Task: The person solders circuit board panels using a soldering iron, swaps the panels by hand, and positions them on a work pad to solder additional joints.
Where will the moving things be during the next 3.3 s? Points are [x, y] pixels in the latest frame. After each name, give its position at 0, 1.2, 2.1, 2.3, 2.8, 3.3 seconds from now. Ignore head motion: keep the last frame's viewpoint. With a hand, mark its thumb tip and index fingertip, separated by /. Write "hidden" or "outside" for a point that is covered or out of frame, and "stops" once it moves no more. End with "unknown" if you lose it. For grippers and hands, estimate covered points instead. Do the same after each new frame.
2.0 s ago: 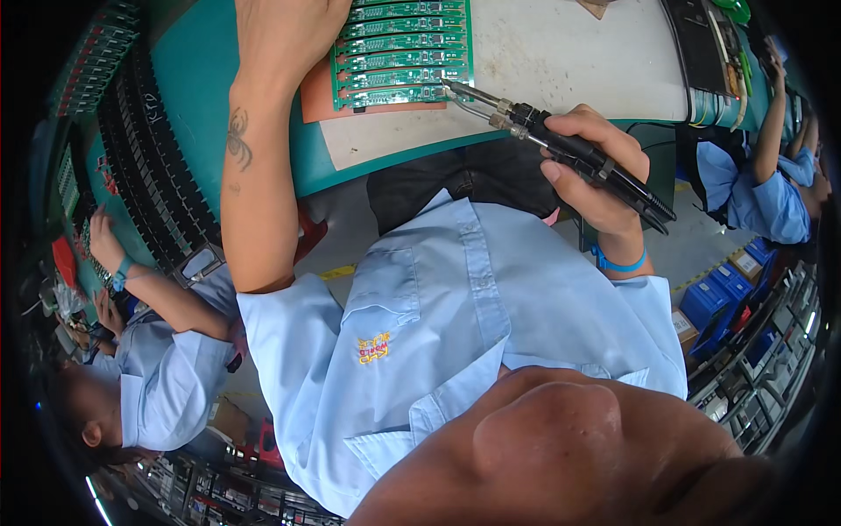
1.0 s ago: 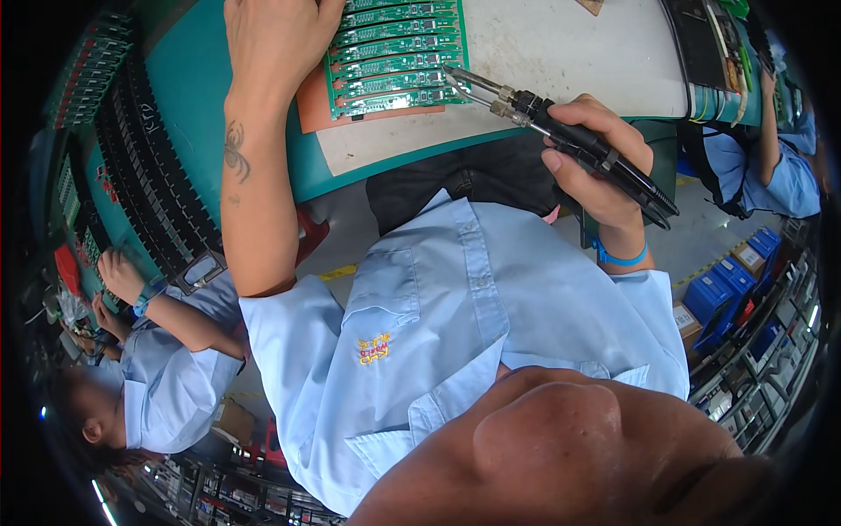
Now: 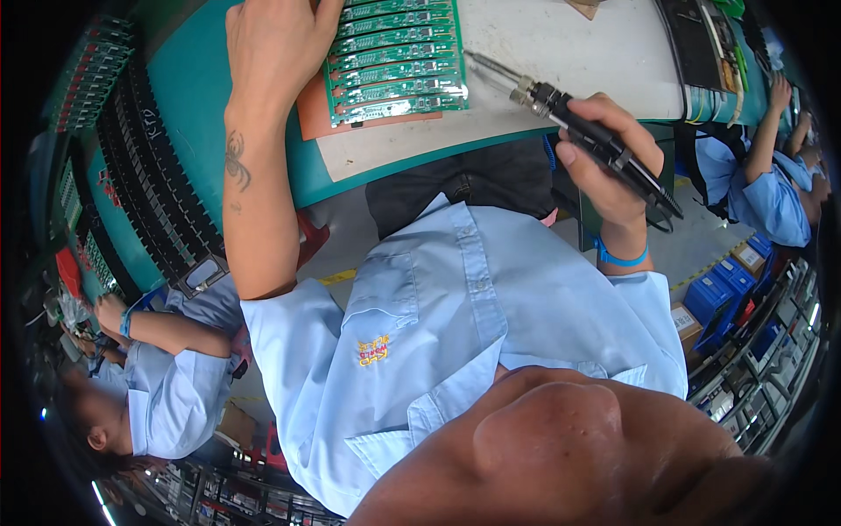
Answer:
black soldering iron with solder feeder: [581, 126] [599, 54] [608, 64] [608, 58] [603, 60] [609, 76]
green circuit board panel: [394, 55] [447, 11] stops
left hand: outside [329, 131]/[294, 71] outside outside outside outside
right hand: [557, 148]/[566, 101] [557, 50]/[590, 15] [576, 61]/[593, 31] [580, 58]/[597, 26] [570, 61]/[584, 27] [574, 94]/[588, 47]

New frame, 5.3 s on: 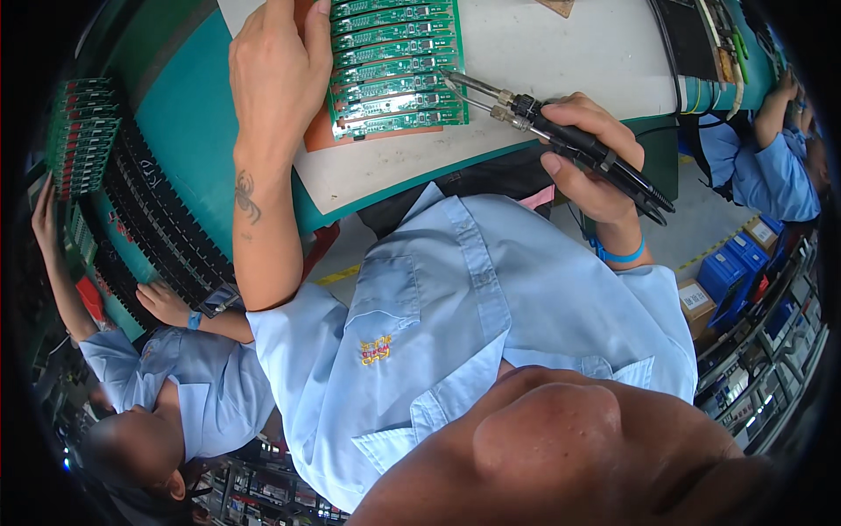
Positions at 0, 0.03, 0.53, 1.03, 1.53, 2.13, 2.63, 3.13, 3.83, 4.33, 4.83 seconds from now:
black soldering iron with solder feeder: [565, 135] [565, 136] [558, 133] [555, 134] [550, 141] [623, 88] [558, 137] [560, 137] [569, 117] [556, 119] [566, 117]
right hand: [543, 167]/[538, 115] [542, 166]/[537, 114] [536, 161]/[530, 110] [531, 163]/[526, 112] [529, 164]/[523, 115] [585, 102]/[614, 61] [535, 164]/[530, 114] [539, 162]/[534, 115] [550, 138]/[554, 86] [535, 145]/[528, 95] [538, 144]/[534, 93]

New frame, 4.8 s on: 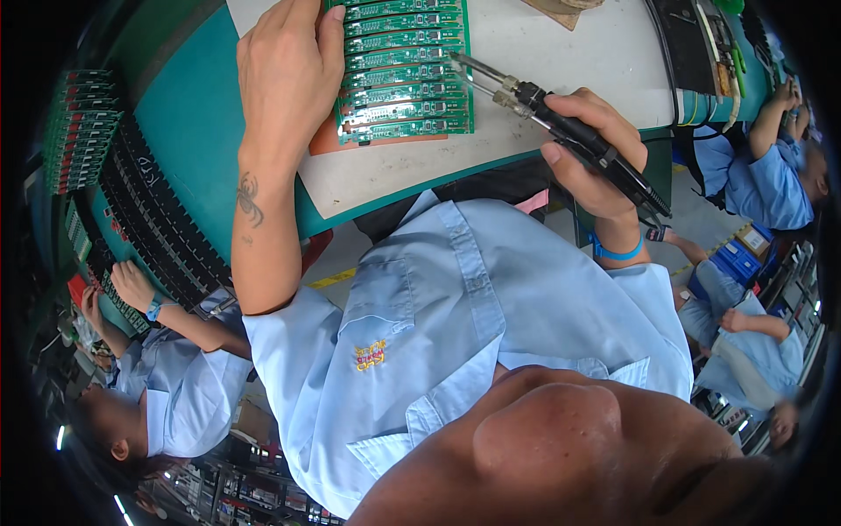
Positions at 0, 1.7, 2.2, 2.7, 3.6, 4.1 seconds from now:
black soldering iron with solder feeder: [566, 126] [627, 73] [557, 94] [554, 93] [555, 76] [553, 76]
right hand: [538, 152]/[536, 102] [579, 82]/[601, 40] [531, 119]/[531, 71] [529, 119]/[527, 70] [525, 101]/[526, 49] [524, 102]/[523, 51]

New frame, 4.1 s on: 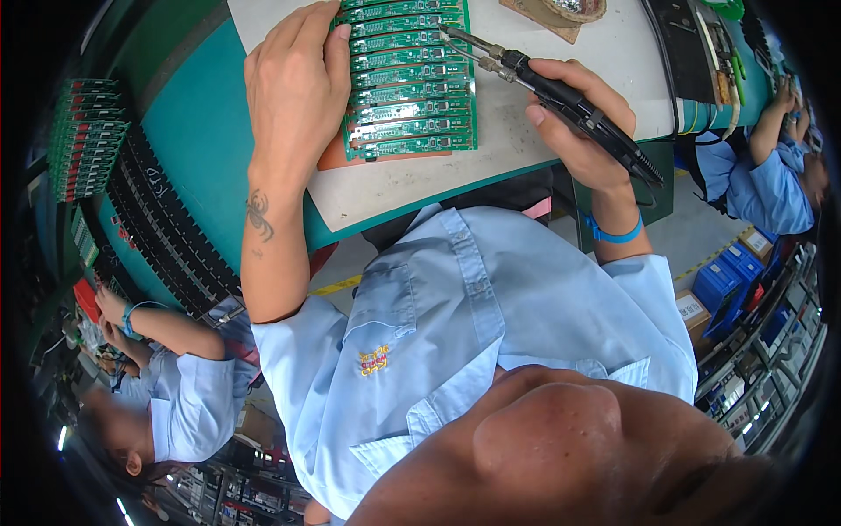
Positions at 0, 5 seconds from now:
black soldering iron with solder feeder: [556, 92] [565, 73]
right hand: [527, 116]/[527, 67] [536, 98]/[538, 50]

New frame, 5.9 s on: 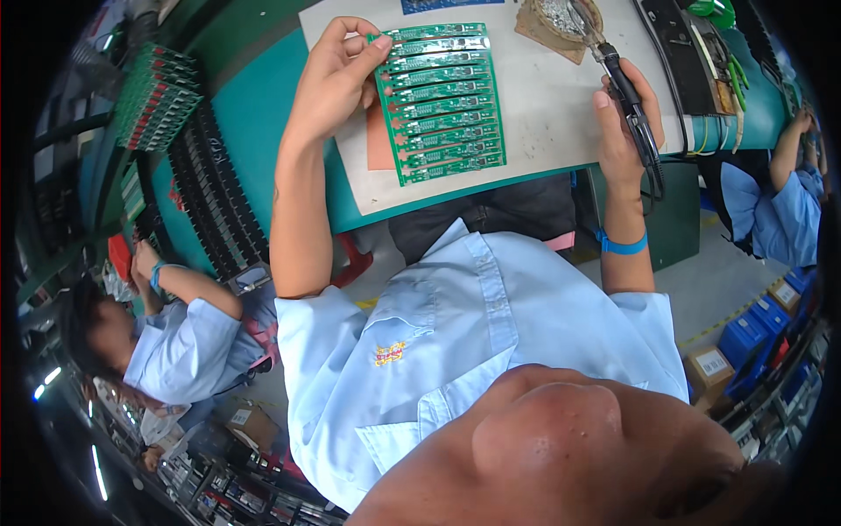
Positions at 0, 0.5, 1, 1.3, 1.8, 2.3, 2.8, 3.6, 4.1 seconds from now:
black soldering iron with solder feeder: [623, 89] [618, 89] [641, 79] [630, 52] [606, 26] [602, 36] stops
green circuit board panel: [440, 101] [260, 4] outside outside hidden hidden hidden hidden hidden
green circuit board panel: [162, 101] [162, 101] [162, 101] [162, 101] [162, 101] [193, 87] [223, 91] [361, 76] [415, 110]
orange work pad with metal back: [380, 134] [380, 134] [380, 134] [380, 134] [380, 134] [380, 134] [446, 94] [566, 90] [472, 91]
left hand: [380, 45]/[381, 40] [205, 16]/[202, 23] [242, 29]/[237, 25] outside [219, 56]/[212, 41] [161, 89]/[162, 77] [180, 89]/[184, 83] [303, 114]/[301, 95] [401, 116]/[399, 97]
right hand: [594, 96]/[619, 63] [587, 93]/[607, 60] [624, 70]/[639, 53] [659, 73]/[637, 48] [634, 58]/[600, 39] [472, 99]/[465, 69] [398, 94]/[395, 45] [635, 114]/[635, 85] [503, 61]/[519, 10]

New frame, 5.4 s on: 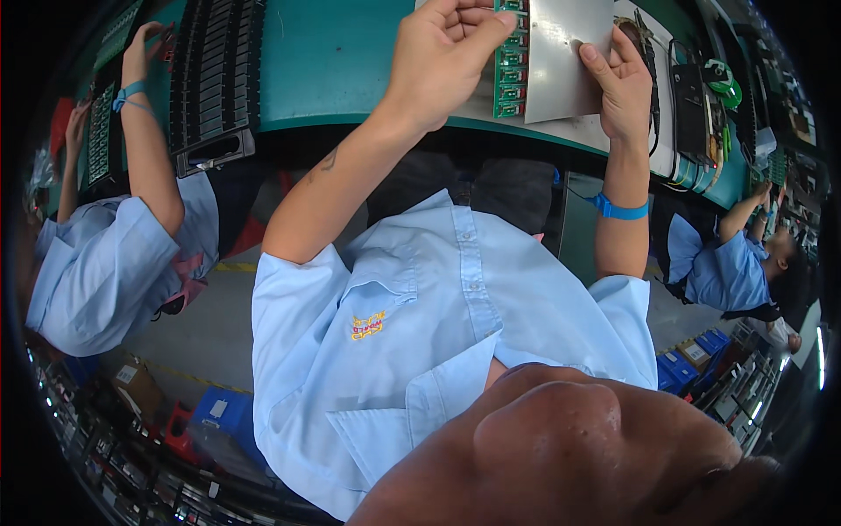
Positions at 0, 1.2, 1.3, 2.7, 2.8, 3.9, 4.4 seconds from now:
black soldering iron with solder feeder: [649, 59] [649, 59] [649, 59] [649, 59] [661, 117] [646, 143] [640, 143]
green circuit board panel: [513, 55] [533, 84] [533, 88] [511, 53] [515, 53] [505, 68] [507, 68]
orange work pad with metal back: [569, 55] [535, 132] [533, 139] [536, 103] stops
left hand: [508, 25]/[496, 9] [531, 22]/[535, 23] [525, 37]/[531, 24] [520, 50]/[546, 19] [536, 58]/[561, 29] [538, 84]/[550, 52] [540, 85]/[552, 53]
right hand: [576, 45]/[599, 22] [569, 123]/[570, 115] [558, 125]/[558, 115] [627, 83]/[612, 63] [639, 87]/[621, 66] [595, 171]/[619, 145] [589, 172]/[611, 144]

